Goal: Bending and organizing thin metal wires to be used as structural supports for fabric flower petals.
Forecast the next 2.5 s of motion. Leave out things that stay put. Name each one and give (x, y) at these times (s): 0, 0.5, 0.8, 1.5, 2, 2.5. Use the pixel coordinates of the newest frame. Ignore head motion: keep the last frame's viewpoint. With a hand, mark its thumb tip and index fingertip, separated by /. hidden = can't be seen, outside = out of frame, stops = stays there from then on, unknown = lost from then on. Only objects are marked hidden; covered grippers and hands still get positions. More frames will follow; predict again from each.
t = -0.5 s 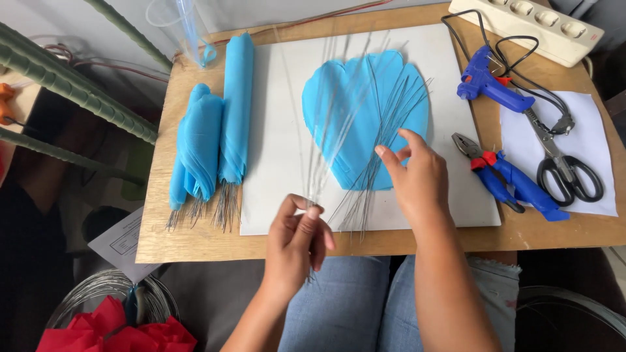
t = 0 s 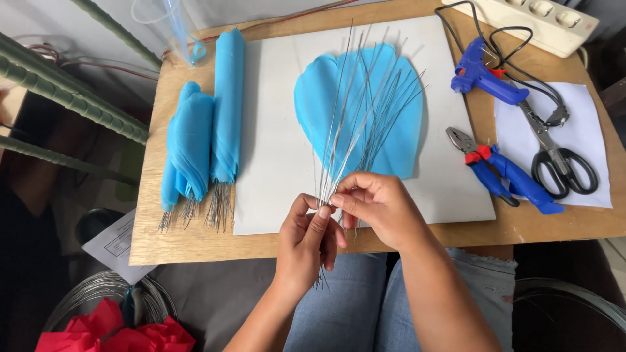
bundle of thin metal wires: (333, 156) (273, 157) (329, 164) (332, 161) (345, 173) (302, 170)
single thin metal wire: (358, 147) (377, 144) hidden hidden hidden hidden
single thin metal wire: hidden hidden hidden (374, 146) (454, 104) (497, 94)
left hand: (326, 207)/(321, 220) (276, 199)/(280, 203) (320, 207)/(324, 212) (326, 209)/(333, 214) (318, 216)/(318, 227) (266, 219)/(267, 223)
right hand: (333, 200)/(336, 204) (376, 155)/(379, 154) (339, 185)/(341, 172) (348, 179)/(345, 183) (434, 117)/(432, 115) (554, 83)/(546, 84)

